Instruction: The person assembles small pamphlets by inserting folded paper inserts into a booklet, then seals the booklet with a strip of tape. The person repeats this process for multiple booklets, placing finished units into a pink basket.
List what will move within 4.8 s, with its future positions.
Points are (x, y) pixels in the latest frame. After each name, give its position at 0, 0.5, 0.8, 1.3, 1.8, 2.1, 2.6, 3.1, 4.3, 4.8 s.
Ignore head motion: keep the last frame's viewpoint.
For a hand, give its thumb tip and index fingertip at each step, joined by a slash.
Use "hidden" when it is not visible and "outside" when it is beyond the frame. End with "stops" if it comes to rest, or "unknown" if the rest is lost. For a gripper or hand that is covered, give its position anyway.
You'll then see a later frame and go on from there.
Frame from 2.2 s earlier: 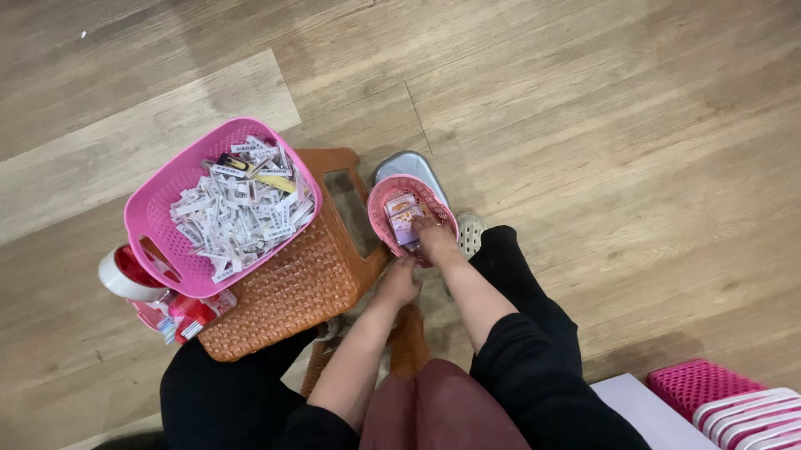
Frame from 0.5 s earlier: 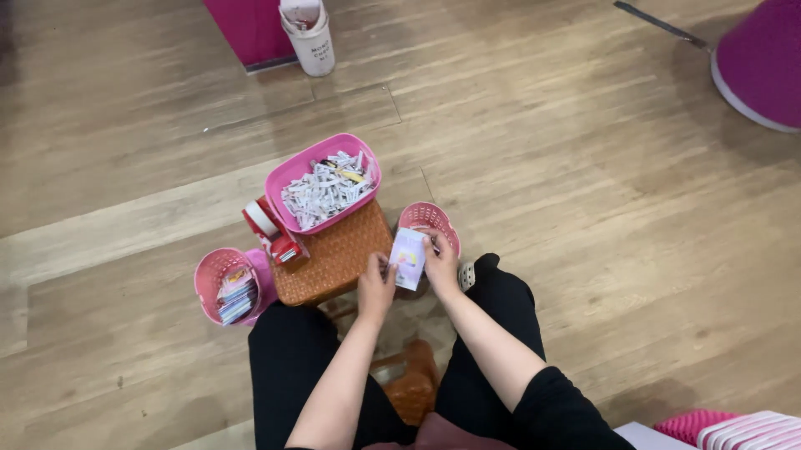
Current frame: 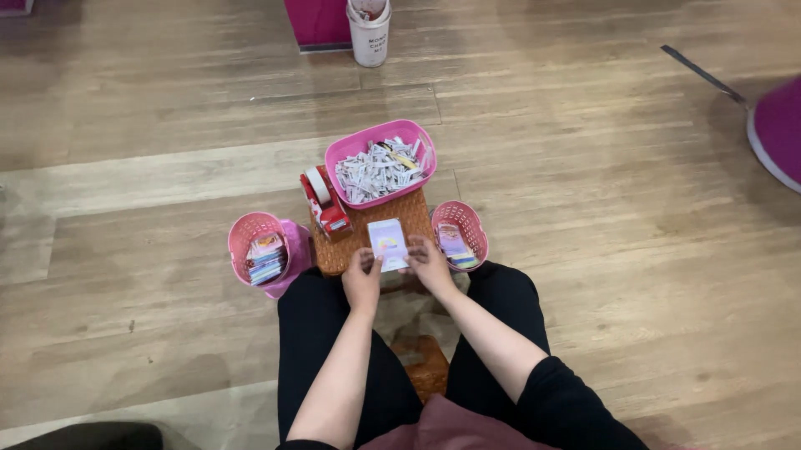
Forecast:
left hand: (381, 256)/(372, 252) (391, 256)/(387, 249) (383, 245)/(378, 233) (359, 203)/(351, 184) (358, 203)/(349, 197) (362, 196)/(359, 182) (379, 185)/(370, 174) (375, 188)/(374, 187) (366, 196)/(365, 197) (364, 194)/(363, 195)
right hand: (405, 258)/(410, 235) (402, 249)/(402, 235) (404, 238)/(401, 229) (369, 183)/(365, 178) (369, 193)/(368, 189) (372, 185)/(373, 181) (385, 183)/(386, 177) (387, 180)/(389, 174) (380, 179)/(381, 175) (373, 183)/(366, 170)

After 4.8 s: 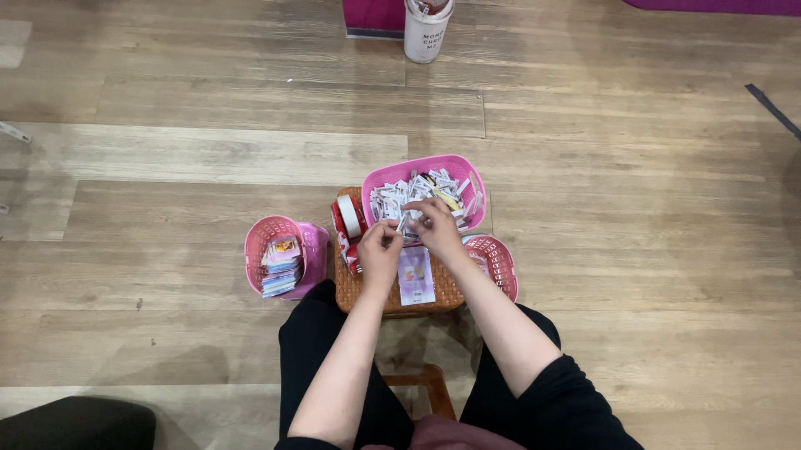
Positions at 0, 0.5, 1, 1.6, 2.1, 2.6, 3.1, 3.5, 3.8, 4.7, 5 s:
small white folded paper insert: hidden (405, 230) (416, 221) stops
left hand: (398, 237)/(397, 239) (399, 237)/(398, 232) (413, 232)/(417, 216) (415, 232)/(415, 224) (413, 231)/(414, 227) (412, 228)/(412, 227) (413, 231)/(411, 229) (412, 231)/(410, 229) (413, 231)/(411, 229) (406, 229)/(409, 229) (398, 235)/(408, 217)
right hand: (409, 223)/(404, 209) (412, 226)/(411, 225) (420, 226)/(419, 223) (422, 223)/(425, 223) (417, 230)/(414, 219) (419, 231)/(417, 219) (417, 234)/(419, 220) (417, 233)/(420, 221) (419, 234)/(422, 222) (430, 222)/(437, 213) (430, 219)/(431, 213)

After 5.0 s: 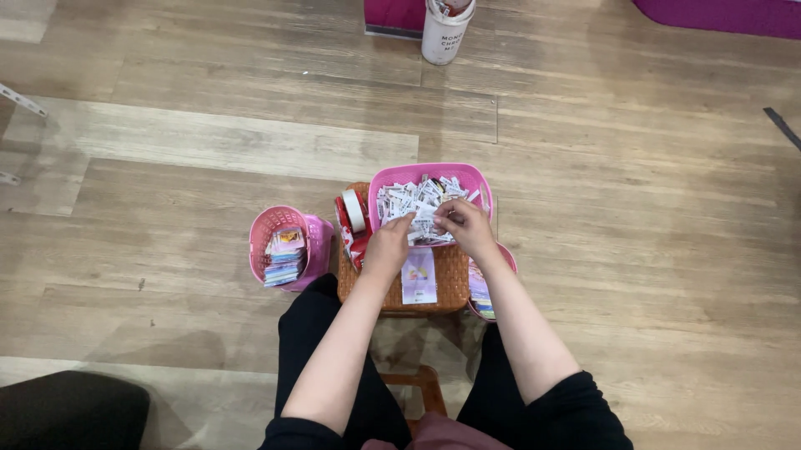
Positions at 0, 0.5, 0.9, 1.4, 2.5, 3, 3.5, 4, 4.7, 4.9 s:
small white folded paper insert: (424, 217) (421, 250) (418, 283) (417, 314) (419, 315) (422, 315) (420, 316) (418, 315) (422, 321) (425, 326)
left hand: (402, 233)/(414, 215) (409, 248)/(413, 240) (406, 283)/(407, 270) (406, 312)/(407, 303) (416, 321)/(413, 314) (413, 321)/(412, 311) (411, 319)/(410, 315) (411, 319)/(409, 315) (422, 334)/(418, 326) (420, 327)/(418, 319)
right hand: (435, 219)/(438, 213) (428, 254)/(432, 248) (432, 286)/(438, 278) (427, 313)/(434, 297) (424, 318)/(435, 305) (430, 318)/(438, 306) (426, 320)/(430, 312) (427, 317)/(431, 310) (426, 316)/(425, 306) (426, 318)/(422, 310)

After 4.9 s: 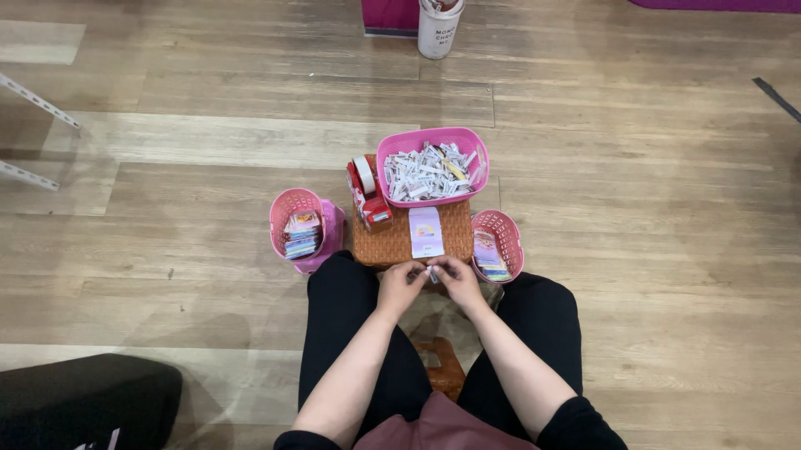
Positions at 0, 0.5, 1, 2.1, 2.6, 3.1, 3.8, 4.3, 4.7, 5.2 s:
small white folded paper insert: (433, 274) (429, 276) (423, 264) (432, 265) (429, 264) (438, 259) (438, 257) (436, 240) (427, 240) (427, 239)
left hand: (428, 274)/(426, 268) (425, 272)/(424, 269) (415, 262)/(414, 259) (426, 272)/(424, 268) (423, 267)/(422, 267) (406, 255)/(409, 253) (397, 254)/(396, 251) (413, 247)/(412, 239) (413, 246)/(411, 238) (414, 247)/(416, 243)
right hand: (433, 266)/(429, 260) (430, 272)/(431, 253) (428, 272)/(430, 258) (438, 267)/(437, 255) (436, 266)/(437, 256) (446, 261)/(449, 249) (443, 261)/(452, 259) (442, 245)/(443, 236) (434, 243)/(436, 237) (435, 243)/(441, 239)

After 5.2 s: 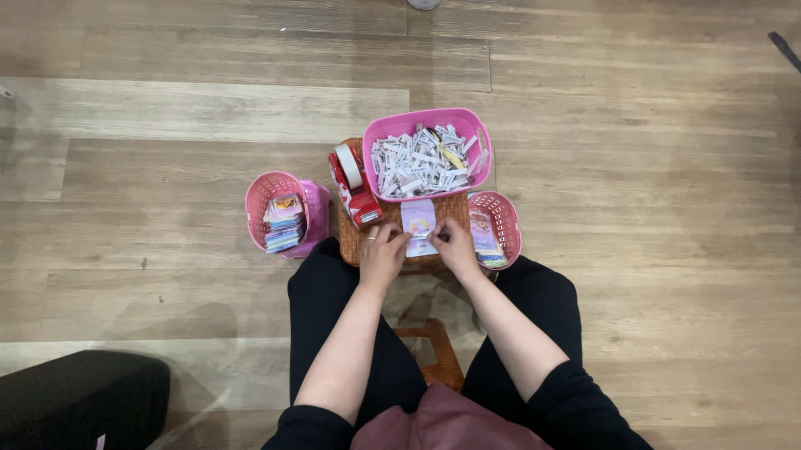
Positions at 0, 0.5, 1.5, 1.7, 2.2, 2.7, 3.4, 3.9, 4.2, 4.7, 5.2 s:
right hand: (428, 238)/(435, 234) (428, 237)/(436, 233) (430, 235)/(437, 230) (429, 236)/(436, 230) (417, 239)/(414, 234) (423, 237)/(421, 232) (428, 235)/(429, 231) (429, 236)/(430, 231) (429, 236)/(429, 232) (429, 240)/(415, 236) (430, 236)/(426, 231)

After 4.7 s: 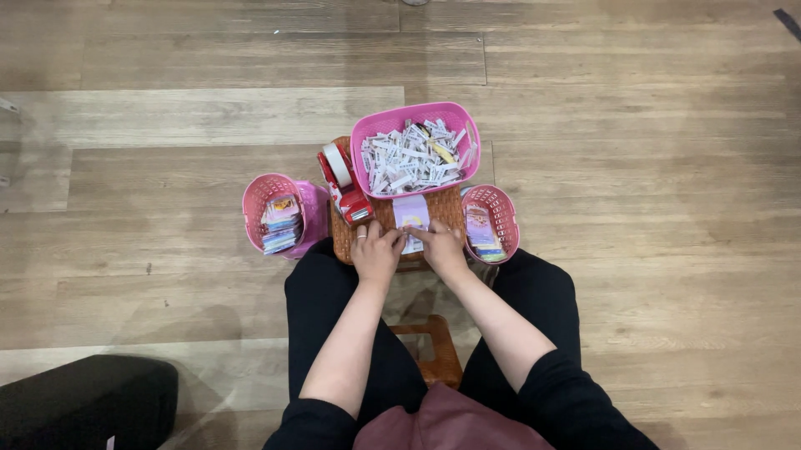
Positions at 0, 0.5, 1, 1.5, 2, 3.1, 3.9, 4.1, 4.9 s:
left hand: (405, 233)/(399, 237) (405, 236)/(398, 236) (390, 236)/(387, 235) (351, 222)/(340, 207) (351, 220)/(347, 206) stops
right hand: (423, 237)/(409, 232) (424, 233)/(420, 227) (425, 232)/(423, 223) (373, 211)/(371, 202) (361, 206)/(358, 198) (365, 206)/(364, 205) (369, 219)/(368, 220) (367, 221)/(368, 223) (358, 224)/(367, 224)

